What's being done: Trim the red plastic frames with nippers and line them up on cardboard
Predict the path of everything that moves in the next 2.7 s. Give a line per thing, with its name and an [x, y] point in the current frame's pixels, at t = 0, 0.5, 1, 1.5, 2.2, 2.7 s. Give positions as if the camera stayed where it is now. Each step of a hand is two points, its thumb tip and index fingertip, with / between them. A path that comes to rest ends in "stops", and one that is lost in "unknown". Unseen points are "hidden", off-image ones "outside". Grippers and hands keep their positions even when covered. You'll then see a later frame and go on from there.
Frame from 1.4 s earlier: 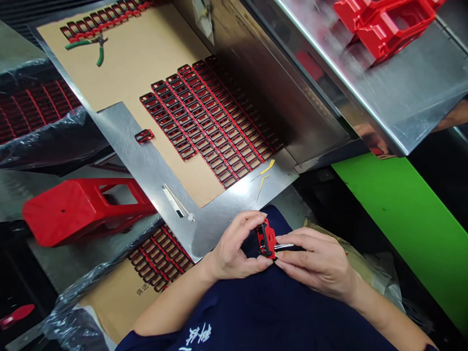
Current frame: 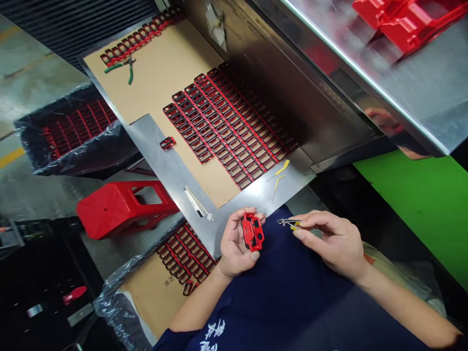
red and black plastic frame: [252, 232] [242, 231] [243, 228] [255, 234] [269, 244] [270, 242]
small metal nippers: [290, 224] [297, 180] [298, 176] [289, 223] [290, 249] [290, 248]
left hand: [258, 257]/[247, 212] [248, 255]/[237, 214] [247, 252]/[237, 207] [263, 258]/[249, 212] [276, 261]/[268, 219] [278, 260]/[270, 218]
right hand: [294, 231]/[297, 228] [291, 178]/[297, 178] [294, 178]/[298, 174] [287, 230]/[283, 228] [286, 261]/[281, 261] [287, 261]/[281, 260]

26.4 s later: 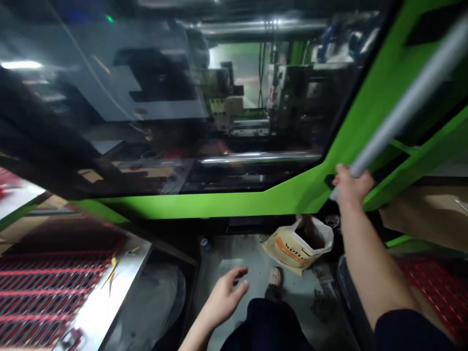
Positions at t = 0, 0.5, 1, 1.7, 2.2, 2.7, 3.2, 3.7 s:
small metal nippers: [132, 252] [132, 252] [132, 252] [132, 263] outside outside outside outside
green sliding machine door with window: [219, 127] [123, 241] stops
red and black plastic frame: [71, 339] [71, 339] [71, 339] outside outside outside outside outside

